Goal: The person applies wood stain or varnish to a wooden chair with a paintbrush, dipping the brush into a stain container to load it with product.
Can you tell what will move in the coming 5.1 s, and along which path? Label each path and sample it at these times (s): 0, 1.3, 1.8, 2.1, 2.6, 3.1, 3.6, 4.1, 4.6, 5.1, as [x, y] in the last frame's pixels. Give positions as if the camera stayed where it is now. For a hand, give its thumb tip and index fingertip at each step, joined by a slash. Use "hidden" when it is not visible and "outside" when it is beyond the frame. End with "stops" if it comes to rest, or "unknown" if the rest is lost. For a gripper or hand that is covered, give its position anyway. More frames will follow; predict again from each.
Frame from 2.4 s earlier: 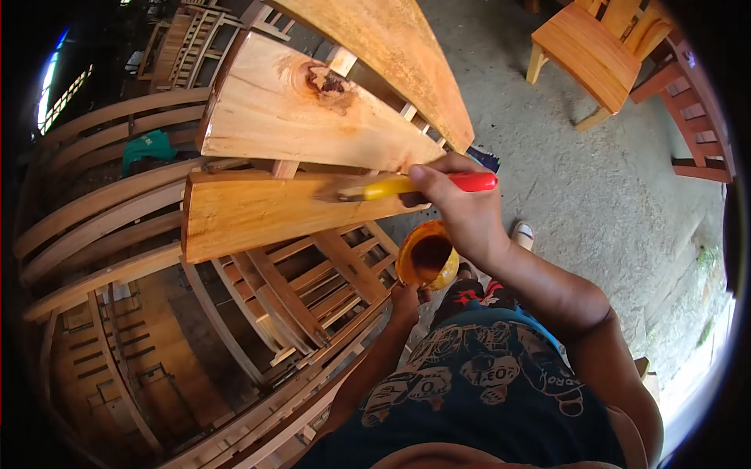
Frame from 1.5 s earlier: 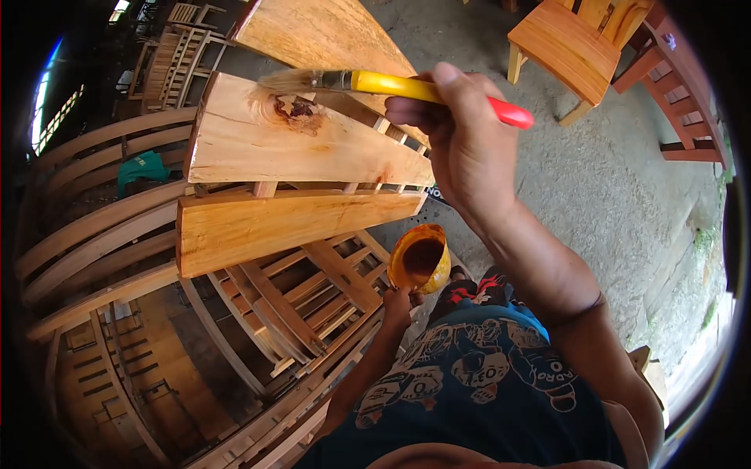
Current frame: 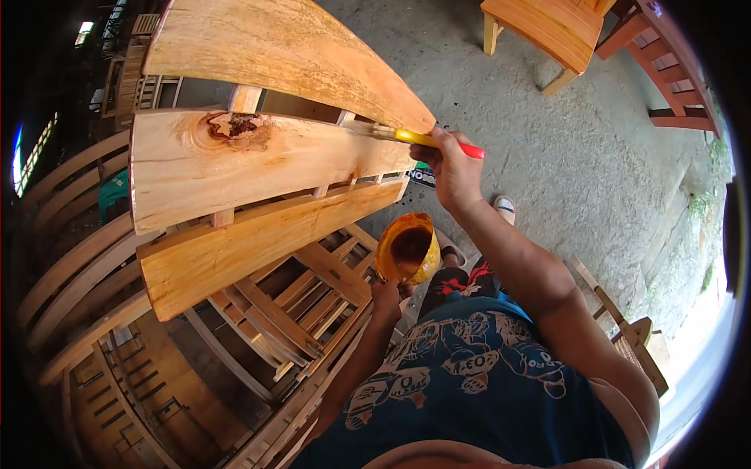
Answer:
yellow and red paintbrush: [417, 138] [447, 119] [362, 128] [352, 112] [382, 88] [356, 57] [112, 93] [422, 135] [418, 134] [433, 130]
yellow stain container: [408, 249] [415, 234] [410, 225] [414, 226] [430, 220] [429, 225] [431, 225] [424, 239] [421, 236] [429, 215]
left hand: [397, 275]/[401, 275] [408, 263]/[410, 262] [403, 254]/[404, 249] [410, 251]/[411, 247] [430, 250]/[433, 246] [432, 256]/[435, 251] [433, 251]/[433, 248] [426, 266]/[426, 263] [419, 264]/[424, 265] [427, 238]/[426, 235]
right hand: [441, 130]/[434, 136] [471, 108]/[464, 112] [379, 154]/[368, 130] [370, 134]/[361, 114] [408, 105]/[395, 87] [396, 80]/[379, 43] [117, 117]/[121, 87] [433, 146]/[430, 135] [430, 140]/[427, 133] [444, 122]/[437, 123]

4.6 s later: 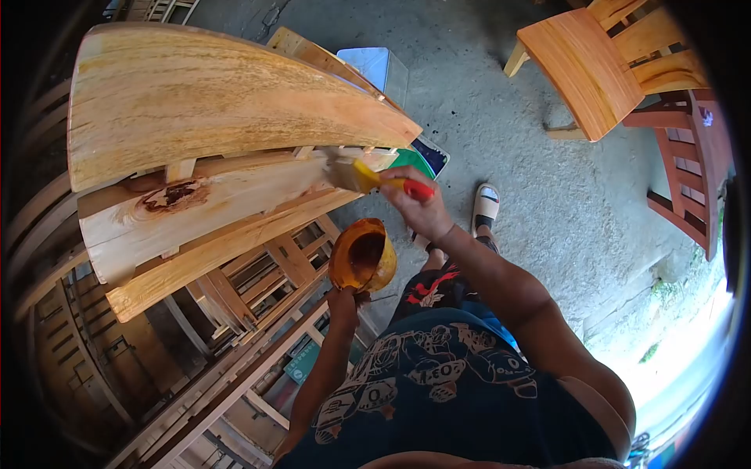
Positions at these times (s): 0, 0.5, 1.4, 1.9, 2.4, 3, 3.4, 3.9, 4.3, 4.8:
yellow and red paintbrush: [375, 179] [387, 190] [398, 194] [378, 162] [394, 161] [398, 156] [396, 160] [391, 168] [406, 175] [409, 157]
yellow stain container: [363, 256] [375, 239] [385, 208] [379, 237] [382, 238] [379, 248] [381, 247] [381, 257] [399, 246] [398, 244]
left hand: [352, 283]/[358, 282] [366, 262]/[367, 256] [375, 239]/[380, 234] [369, 262]/[372, 260] [370, 264]/[374, 264] [367, 275]/[372, 275] [369, 273]/[373, 273] [387, 283]/[384, 282] [400, 271]/[397, 268] [387, 266]/[388, 265]
right hand: [386, 190]/[386, 181] [400, 187]/[395, 182] [420, 182]/[415, 180] [399, 156]/[396, 156] [410, 154]/[405, 154] [414, 148]/[410, 148] [410, 151]/[403, 151] [406, 161]/[400, 161] [421, 169]/[416, 168] [424, 154]/[420, 155]

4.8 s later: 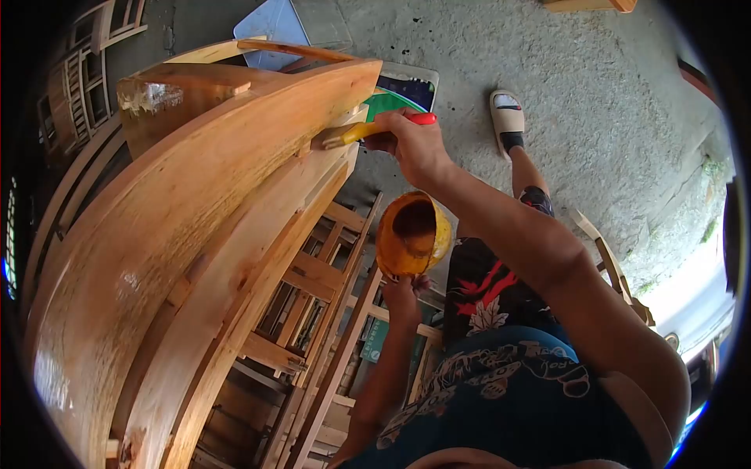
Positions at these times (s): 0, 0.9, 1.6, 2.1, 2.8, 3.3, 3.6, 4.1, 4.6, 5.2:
yellow and red paintbrush: [366, 129] [380, 105] [397, 109] [402, 115] [394, 104] [402, 97] [404, 107] [389, 132] [366, 180] [419, 246]
yellow stain container: [413, 234] [418, 226] [420, 230] [418, 234] [420, 235] [421, 232] [423, 231] [414, 236] [399, 244] [429, 218]
left hand: [409, 271]/[410, 266] [414, 262]/[417, 257] [416, 262]/[419, 258] [414, 265]/[417, 262] [416, 266]/[419, 262] [417, 263]/[421, 260] [419, 264]/[418, 257] [411, 266]/[409, 260] [397, 266]/[402, 263] [423, 252]/[410, 238]
right hand: [386, 114]/[383, 115] [387, 93]/[387, 97] [409, 101]/[409, 104] [419, 108]/[420, 110] [410, 92]/[411, 94] [411, 82]/[413, 86] [415, 93]/[416, 96] [393, 134]/[394, 128] [380, 181]/[380, 170] [428, 265]/[420, 259]

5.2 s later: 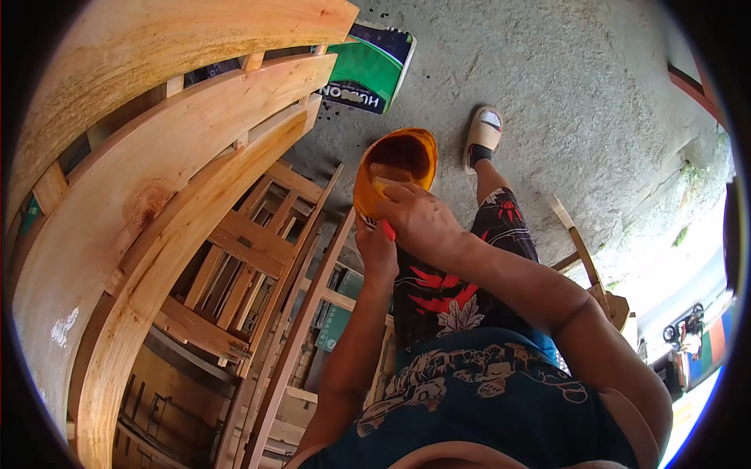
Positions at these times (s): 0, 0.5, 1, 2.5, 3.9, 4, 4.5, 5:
yellow and red paintbrush: [385, 193] [354, 200] [344, 143] [342, 101] [307, 155] [322, 148] [241, 170] [281, 180]
yellow stain container: [397, 170] [375, 181] [356, 200] [386, 201] [400, 198] [395, 203] [386, 218] [416, 190]
left hand: [388, 209]/[373, 195] [361, 224]/[347, 196] [351, 228]/[355, 225] [372, 222]/[359, 204] [375, 224]/[365, 205] [374, 222]/[359, 205] [375, 224]/[361, 208] [380, 227]/[369, 211]
right hand: [395, 220]/[385, 210] [356, 207]/[359, 196] [373, 138]/[367, 136] [357, 85]/[354, 89] [329, 155]/[326, 148] [343, 150]/[341, 141] [268, 182]/[247, 173] [305, 204]/[295, 196]

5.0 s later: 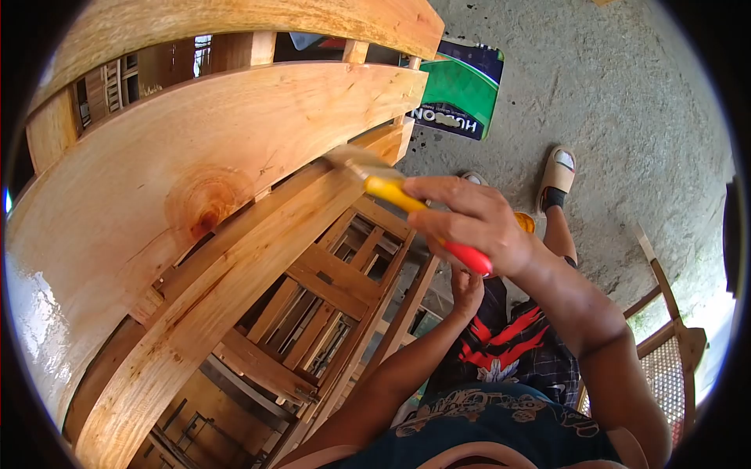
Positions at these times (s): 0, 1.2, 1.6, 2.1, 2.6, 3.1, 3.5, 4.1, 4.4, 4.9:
yellow and red paintbrush: [401, 197] [362, 252] [432, 189] [394, 107] [466, 140] [440, 145] [436, 178] [437, 163] [444, 165] [430, 173]
yellow stain container: [519, 225] [505, 225] [521, 222] [476, 259] [492, 240] [501, 231] stops
right hand: [430, 230]/[422, 218] [401, 278]/[395, 263] [454, 238]/[459, 222] [435, 151]/[436, 129] [473, 143]/[474, 135] [441, 148]/[444, 141] [448, 184]/[449, 174] [438, 169]/[441, 165] [450, 167]/[453, 163] [440, 171]/[445, 165]

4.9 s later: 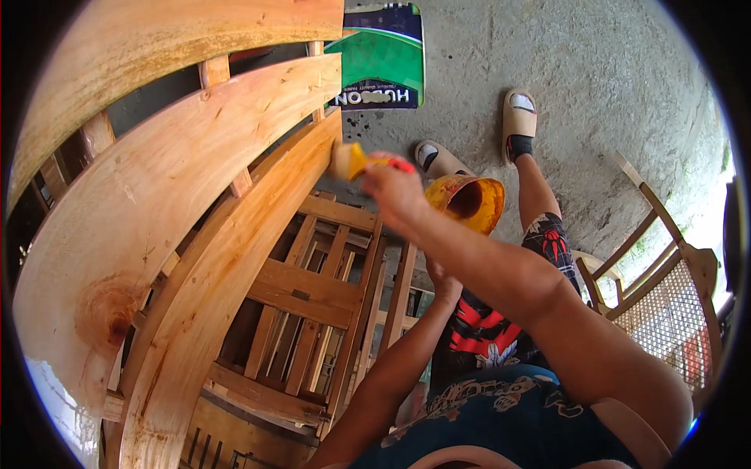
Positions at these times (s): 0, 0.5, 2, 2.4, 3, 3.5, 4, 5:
yellow and red paintbrush: [366, 163] [387, 97] [326, 115] [319, 159] [362, 95] [349, 122] [400, 70] [373, 69]
left hand: [455, 249]/[444, 231] [454, 241]/[432, 222] [455, 239]/[430, 223] [456, 242]/[432, 224] [456, 240]/[431, 222] [459, 243]/[436, 227] [453, 237]/[427, 218] [456, 236]/[431, 219]
right hand: [376, 158]/[381, 149] [408, 83]/[405, 85] [342, 126]/[334, 116] [337, 171]/[327, 159] [368, 100]/[369, 92] [377, 136]/[378, 116] [407, 75]/[408, 66] [396, 64]/[393, 54]

